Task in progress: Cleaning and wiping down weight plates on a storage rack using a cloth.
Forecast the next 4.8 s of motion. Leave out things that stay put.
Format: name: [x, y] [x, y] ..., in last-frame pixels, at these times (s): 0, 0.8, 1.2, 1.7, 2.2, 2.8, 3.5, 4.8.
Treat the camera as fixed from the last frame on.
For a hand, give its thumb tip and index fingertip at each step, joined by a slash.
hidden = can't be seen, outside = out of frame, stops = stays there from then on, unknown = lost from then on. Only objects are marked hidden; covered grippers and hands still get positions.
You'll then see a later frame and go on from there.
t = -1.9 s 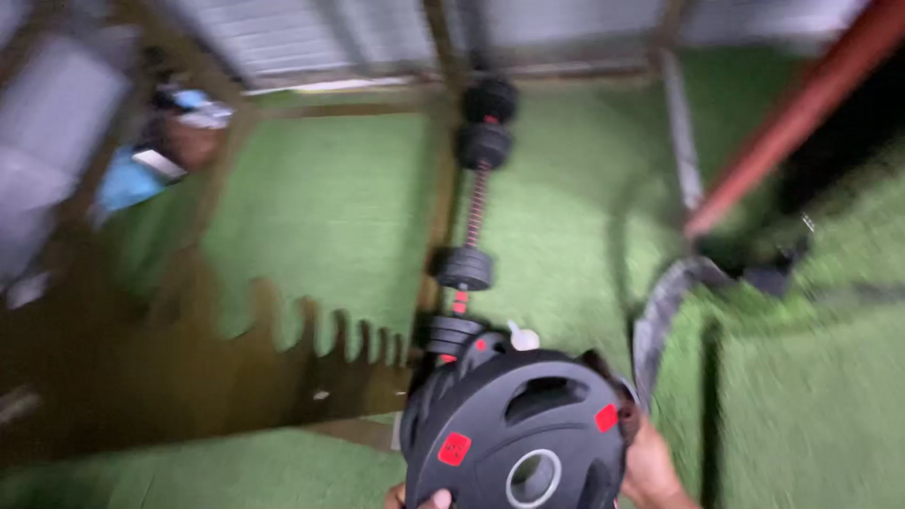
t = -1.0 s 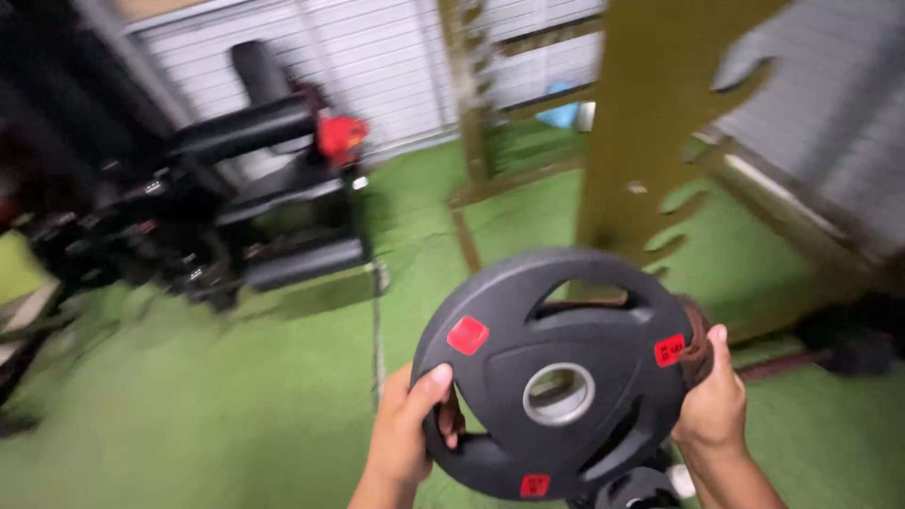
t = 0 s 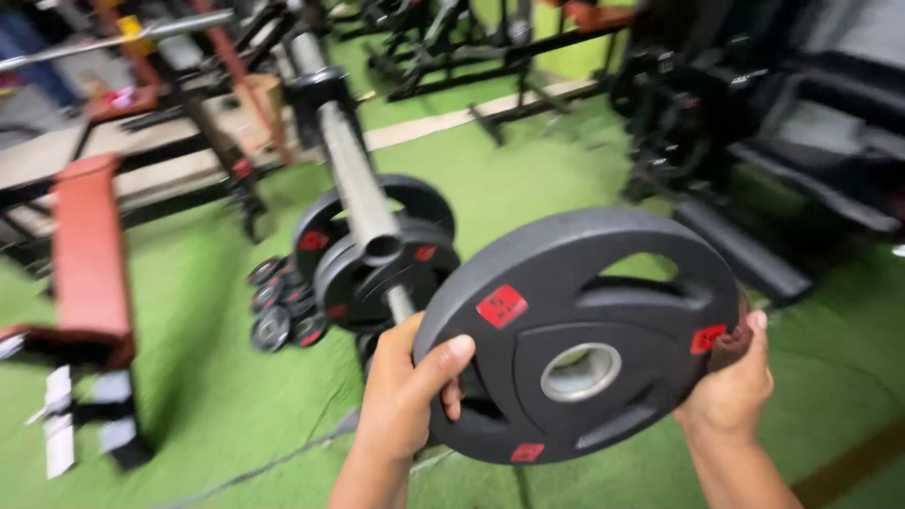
black 5 kg weight plate with red labels: [577, 342] [410, 266] [411, 231] [408, 218] [353, 206] [326, 194] stops
brown cleaning cloth: [730, 339] [544, 236] [538, 194] [503, 237] [502, 192] [501, 213] [505, 272] [562, 270]
left hand: [464, 344]/[463, 352] [247, 290]/[278, 307] [258, 243]/[288, 254] [282, 223]/[305, 228] [253, 234]/[274, 234] [479, 283]/[455, 265] [480, 240]/[491, 223] [493, 271]/[488, 226]
right hand: [763, 318]/[721, 280] [566, 197]/[537, 183] [550, 174]/[531, 160] [531, 164]/[516, 154] [501, 183]/[507, 170] [554, 190]/[508, 174] [544, 240]/[527, 250] [608, 216]/[552, 239]

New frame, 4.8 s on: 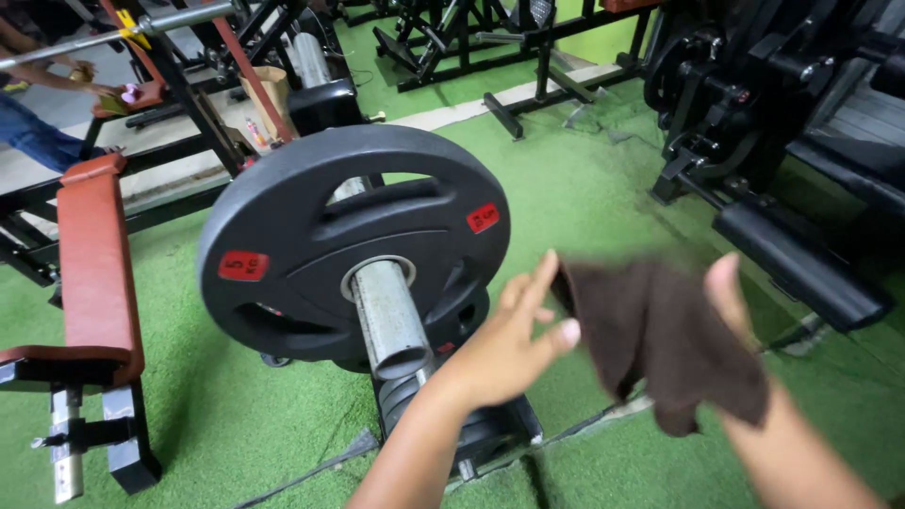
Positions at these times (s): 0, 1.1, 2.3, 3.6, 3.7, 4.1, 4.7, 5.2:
black 5 kg weight plate with red labels: [359, 249] [371, 251] [357, 259] [330, 263] [329, 257] [323, 252] [323, 259] [325, 238]
brown cleaning cloth: [662, 336] [484, 276] [462, 298] [435, 285] [427, 262] [429, 179] [456, 156] [404, 338]
left hand: [571, 335]/[555, 268] [256, 259]/[253, 253] [210, 337]/[260, 314] [186, 318]/[240, 291] [188, 314]/[243, 292] [178, 336]/[237, 294] [177, 352]/[242, 319] [187, 329]/[228, 288]
right hand: [728, 268]/[644, 291] [420, 291]/[412, 237] [424, 321]/[410, 278] [404, 276]/[462, 230] [370, 295]/[419, 240] [383, 219]/[378, 193] [374, 225]/[390, 202] [361, 387]/[354, 353]

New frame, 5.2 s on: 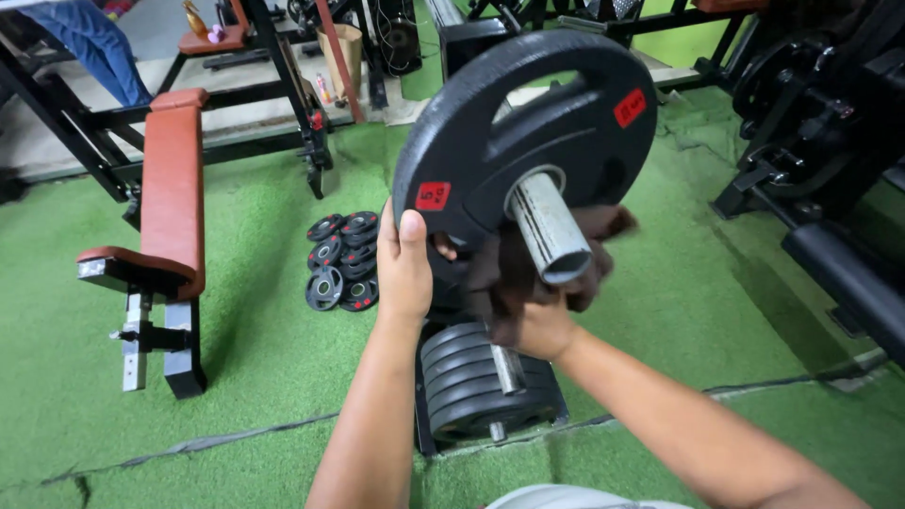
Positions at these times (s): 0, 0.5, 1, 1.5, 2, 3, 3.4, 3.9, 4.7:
black 5 kg weight plate with red labels: [526, 158] [527, 162] [546, 161] [546, 158] [544, 158] [530, 171] [534, 177] [534, 187] [520, 177]
brown cleaning cloth: [540, 276] [465, 281] [457, 203] [464, 221] [572, 295] [644, 111] [503, 110] [599, 94] [619, 222]
left hand: [414, 214]/[426, 193] [361, 229]/[426, 200] [416, 249]/[419, 228] [411, 229]/[446, 213] [405, 207]/[456, 206] [383, 208]/[440, 219] [419, 211]/[442, 206] [392, 191]/[442, 215] [375, 230]/[405, 212]
right hand: [491, 315]/[491, 282] [444, 320]/[430, 288] [432, 285]/[419, 242] [426, 269]/[421, 229] [533, 301]/[524, 264] [553, 183]/[556, 137] [409, 189]/[407, 156] [573, 69]/[567, 52] [656, 167]/[618, 171]

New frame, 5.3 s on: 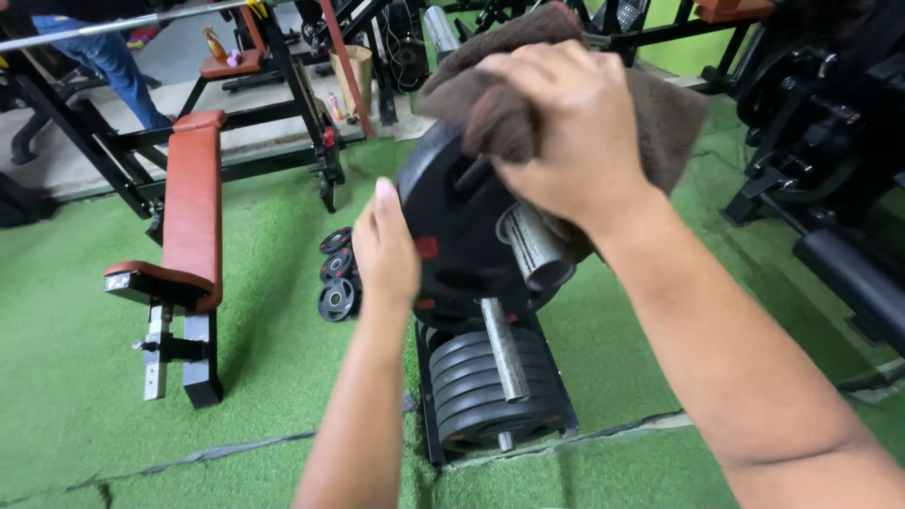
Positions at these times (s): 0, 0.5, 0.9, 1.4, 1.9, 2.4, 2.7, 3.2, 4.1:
black 5 kg weight plate with red labels: [516, 212] [522, 199] [508, 194] [513, 185] [506, 178] [514, 192] [528, 191] [522, 185] [521, 185]
brown cleaning cloth: [566, 106] [619, 233] [635, 210] [599, 208] [592, 227] [580, 130] [542, 173] [518, 256] [501, 313]
left hand: [386, 185]/[404, 213] [377, 215]/[395, 247] [380, 187]/[388, 191] [452, 171]/[419, 149] [447, 164]/[415, 151] [388, 183]/[427, 176] [405, 179]/[431, 186] [409, 189]/[425, 181] [402, 190]/[425, 200]
right hand: [495, 118]/[497, 63] [625, 191]/[660, 180] [609, 220]/[658, 197] [569, 224]/[581, 194] [584, 216]/[587, 193] [510, 195]/[542, 156] [470, 249]/[482, 195] [477, 310]/[470, 269] [473, 347]/[460, 309]

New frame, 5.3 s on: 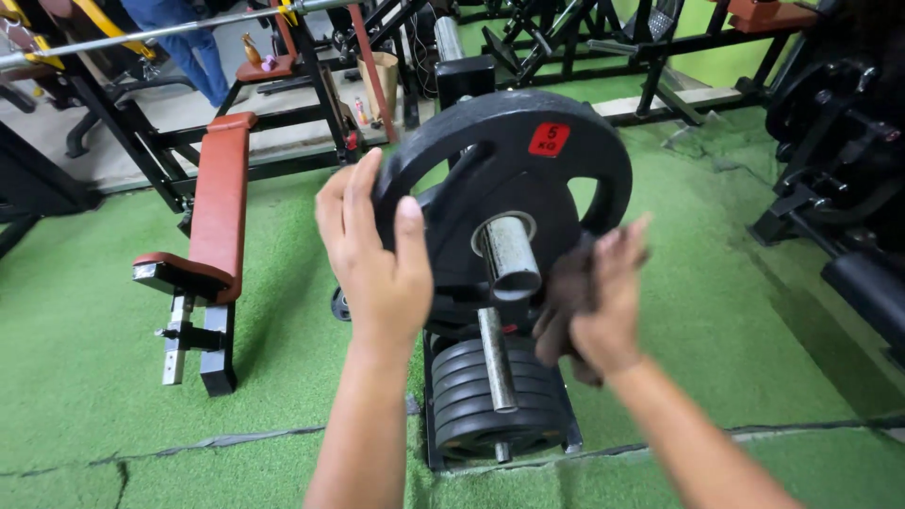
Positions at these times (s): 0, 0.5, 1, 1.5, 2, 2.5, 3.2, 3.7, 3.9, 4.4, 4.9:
black 5 kg weight plate with red labels: [503, 215] [504, 206] [510, 198] [472, 205] [484, 190] [552, 188] [523, 206] [502, 222] [508, 223] [507, 219] [522, 222]
brown cleaning cloth: [577, 300] [550, 241] [514, 110] [616, 264] [624, 289] [565, 82] [628, 145] [599, 311] [581, 314] [581, 317] [710, 97]
left hand: [412, 201]/[382, 153] [464, 174]/[502, 31] [477, 104]/[454, 112] [508, 104]/[445, 109] [519, 96]/[457, 92] [528, 132]/[444, 115] [468, 151]/[404, 151] [385, 222]/[388, 211] [395, 256]/[387, 244] [458, 291]/[429, 277] [390, 247]/[402, 227]
right hand: [579, 286]/[613, 233] [506, 297]/[540, 209] [504, 130]/[528, 50] [604, 233]/[638, 181] [659, 213]/[620, 186] [602, 61]/[539, 76] [630, 146]/[573, 166] [586, 238]/[555, 253] [601, 236]/[570, 243] [653, 176]/[622, 164] [701, 129]/[673, 73]

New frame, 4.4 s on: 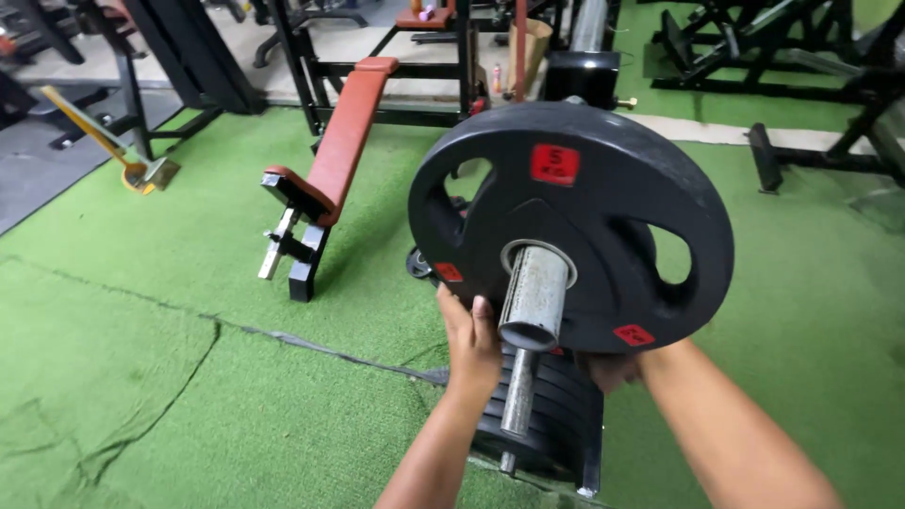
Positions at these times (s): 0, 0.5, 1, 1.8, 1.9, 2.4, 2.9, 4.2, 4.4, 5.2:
black 5 kg weight plate with red labels: [563, 238] [567, 249] [562, 251] [604, 148] [608, 138] [603, 113] [616, 104] stops
brown cleaning cloth: [611, 370] [839, 176] [741, 246] [738, 189] [744, 179] [709, 161] [569, 231] [621, 409] [601, 409] [565, 379]
left hand: [478, 295]/[459, 270] [412, 231]/[440, 214] [419, 250]/[447, 234] [484, 129]/[497, 127] [493, 117]/[503, 119] [510, 92]/[512, 95] [469, 169]/[468, 155] [690, 344]/[716, 273] [670, 342]/[685, 243] [504, 335]/[512, 315]
right hand: [768, 244]/[734, 216] [808, 216]/[799, 127] [706, 250]/[743, 193] [747, 171]/[762, 153] [745, 156]/[758, 140] [735, 125]/[754, 106] [589, 266]/[608, 191] [669, 251]/[623, 215] [636, 284]/[601, 257] [562, 400]/[607, 370]

